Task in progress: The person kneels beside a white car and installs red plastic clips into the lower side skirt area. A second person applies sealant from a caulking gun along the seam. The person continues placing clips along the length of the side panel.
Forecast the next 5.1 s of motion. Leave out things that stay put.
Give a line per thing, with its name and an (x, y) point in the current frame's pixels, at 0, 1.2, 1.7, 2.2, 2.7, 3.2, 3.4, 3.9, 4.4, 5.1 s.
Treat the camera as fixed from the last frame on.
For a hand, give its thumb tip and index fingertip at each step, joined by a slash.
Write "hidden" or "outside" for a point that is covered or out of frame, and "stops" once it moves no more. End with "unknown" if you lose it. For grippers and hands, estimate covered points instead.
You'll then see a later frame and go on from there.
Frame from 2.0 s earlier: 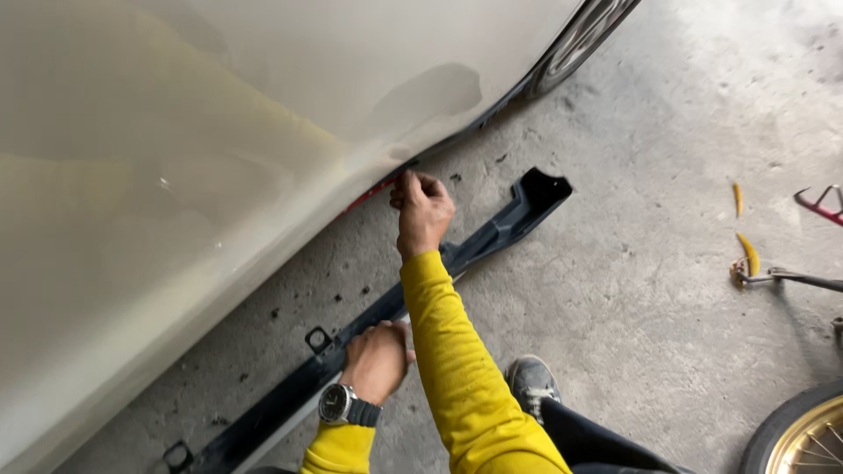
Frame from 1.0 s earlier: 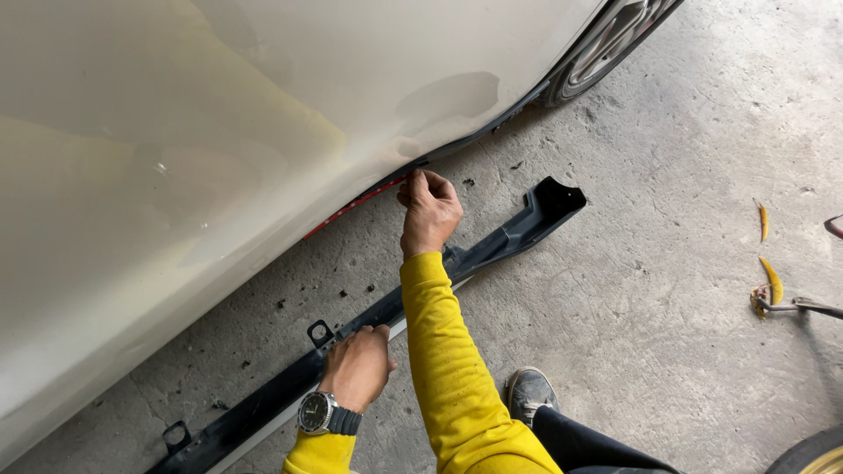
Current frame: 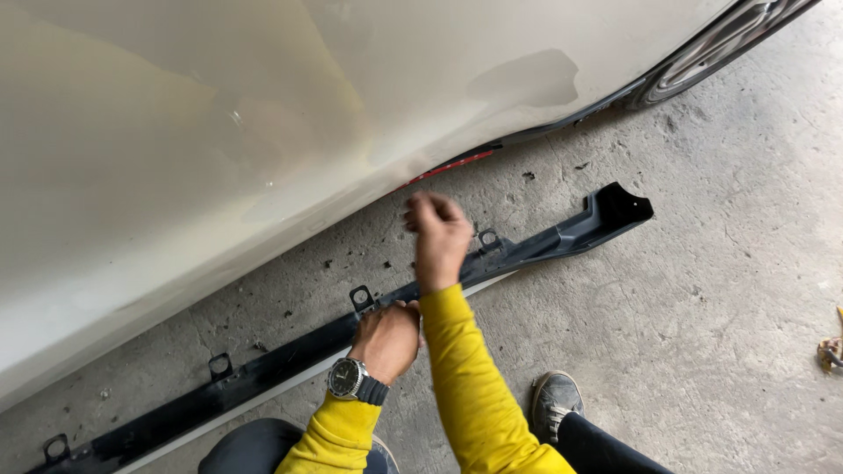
left hand: (412, 325)/(411, 321) (380, 344)/(379, 340) (380, 342)/(377, 336) (383, 334)/(382, 333) (387, 336)/(384, 330) (384, 335)/(383, 334) (383, 335)/(382, 332) (386, 332)/(386, 331) (379, 333)/(377, 329) (376, 331)/(376, 327)
right hand: (419, 199)/(416, 198) (379, 203)/(384, 201) (379, 202)/(380, 201) (377, 202)/(380, 201) (379, 201)/(379, 200) (377, 200)/(380, 199) (377, 200)/(380, 199) (378, 204)/(380, 197) (376, 197)/(382, 198) (379, 196)/(381, 198)

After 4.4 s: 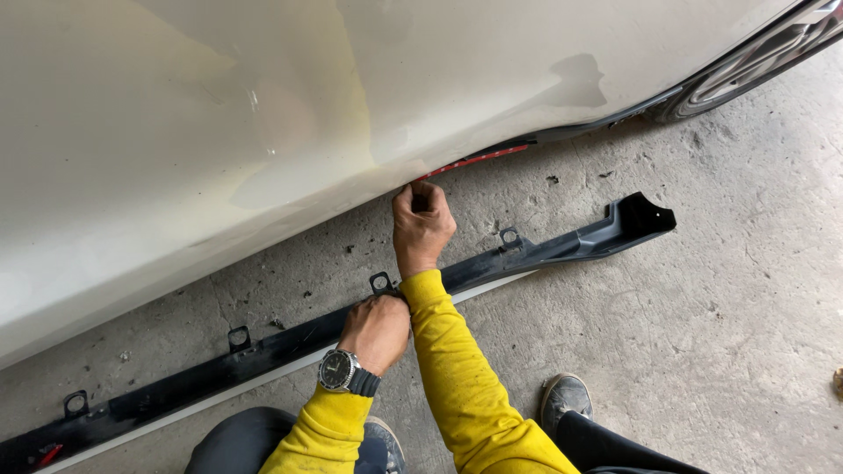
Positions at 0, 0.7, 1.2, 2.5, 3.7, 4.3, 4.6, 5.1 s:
left hand: (398, 320)/(395, 316) (395, 317)/(395, 314) (372, 289)/(365, 274) (410, 292)/(397, 260) (430, 196)/(428, 193) (427, 181)/(428, 183) (429, 178)/(433, 181) (430, 174)/(439, 186)
right hand: (408, 185)/(414, 187) (410, 186)/(411, 187) (411, 188)/(415, 185) (486, 199)/(490, 198) (456, 196)/(462, 180) (443, 176)/(447, 175) (443, 171)/(447, 173) (465, 167)/(468, 169)

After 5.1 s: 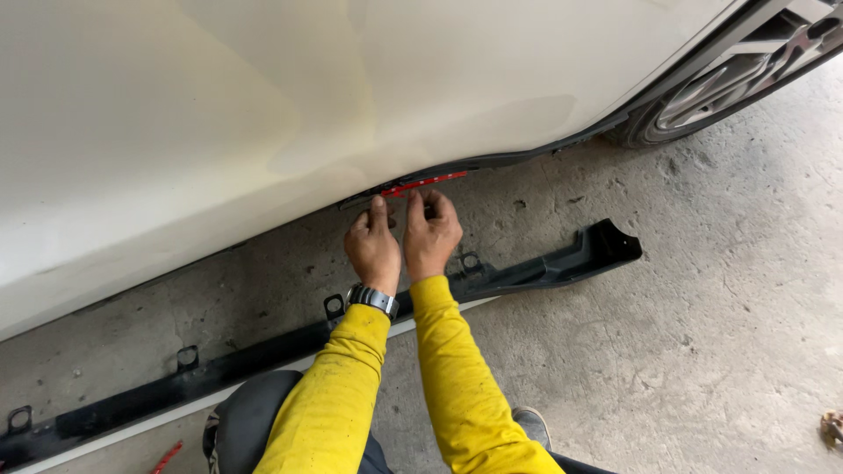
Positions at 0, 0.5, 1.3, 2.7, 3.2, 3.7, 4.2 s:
red tape backing strip: (423, 183) (421, 184) (417, 184) (490, 208) (438, 231) stops
left hand: (379, 198)/(393, 210) (377, 198)/(389, 205) (370, 198)/(380, 205) (423, 289)/(405, 291) (443, 363)/(420, 344) (449, 304)/(415, 289) (447, 333)/(401, 318)
right hand: (413, 192)/(418, 194) (392, 198)/(394, 195) (388, 202)/(389, 197) (483, 205)/(474, 212) (472, 213)/(471, 210) (518, 202)/(513, 199) (532, 187)/(524, 186)

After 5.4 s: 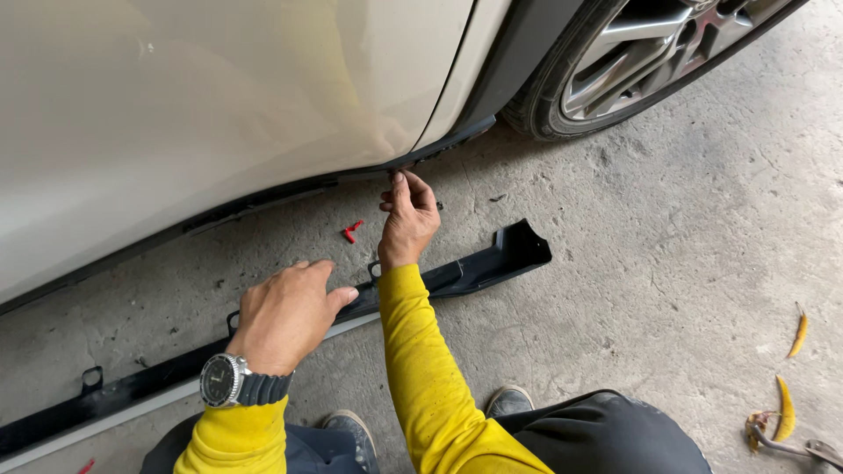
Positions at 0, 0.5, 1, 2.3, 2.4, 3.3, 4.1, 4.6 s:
left hand: (353, 294)/(327, 269) (344, 297)/(320, 274) (344, 300)/(321, 273) (349, 302)/(330, 270) (350, 302)/(331, 271) (354, 302)/(334, 265) (364, 304)/(345, 255) (365, 308)/(348, 260)

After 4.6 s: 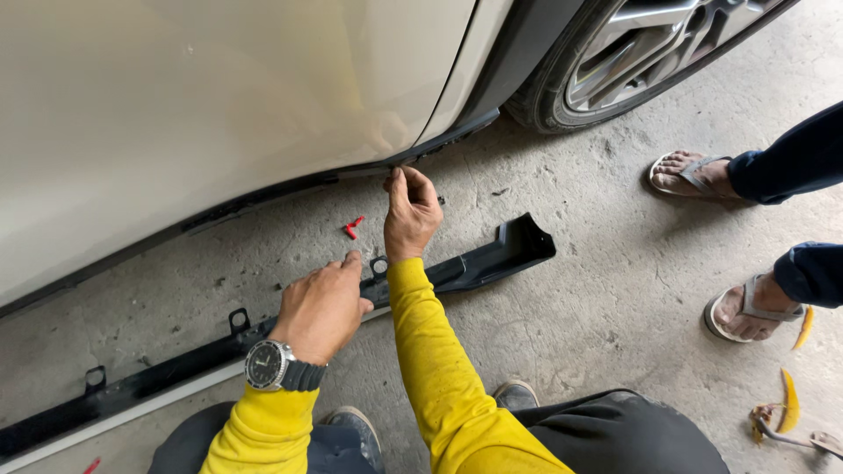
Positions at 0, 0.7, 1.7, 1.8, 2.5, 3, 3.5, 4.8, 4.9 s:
left hand: (369, 306)/(351, 257) (377, 311)/(363, 260) (360, 314)/(349, 271) (362, 315)/(350, 271) (372, 305)/(360, 262) (381, 292)/(367, 248) (349, 307)/(331, 257) (352, 317)/(337, 266) (353, 317)/(339, 266)
right hand: (397, 169)/(400, 163) (394, 167)/(399, 164) (463, 148)/(460, 121) (458, 132)/(456, 117) (457, 115)/(457, 110) (385, 180)/(386, 172) (396, 176)/(396, 170) stops

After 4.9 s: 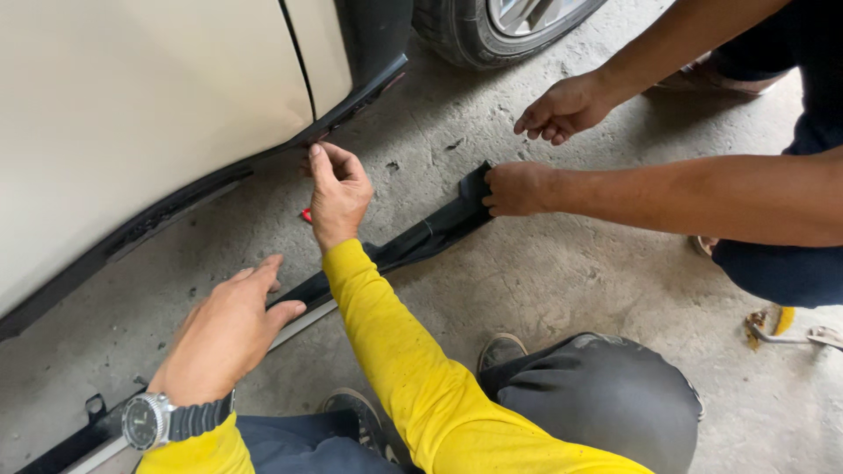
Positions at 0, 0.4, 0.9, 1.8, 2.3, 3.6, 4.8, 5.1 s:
left hand: (298, 306)/(275, 256) (299, 304)/(277, 254) (300, 307)/(279, 253) (300, 301)/(277, 246) (307, 292)/(282, 233) (322, 283)/(294, 224) stops
right hand: (317, 147)/(317, 143) (319, 147)/(319, 145) (314, 147)/(317, 145) (309, 143)/(312, 138) (318, 135)/(317, 129) (320, 124)/(318, 120) (323, 128)/(325, 127) (340, 134)/(341, 132)

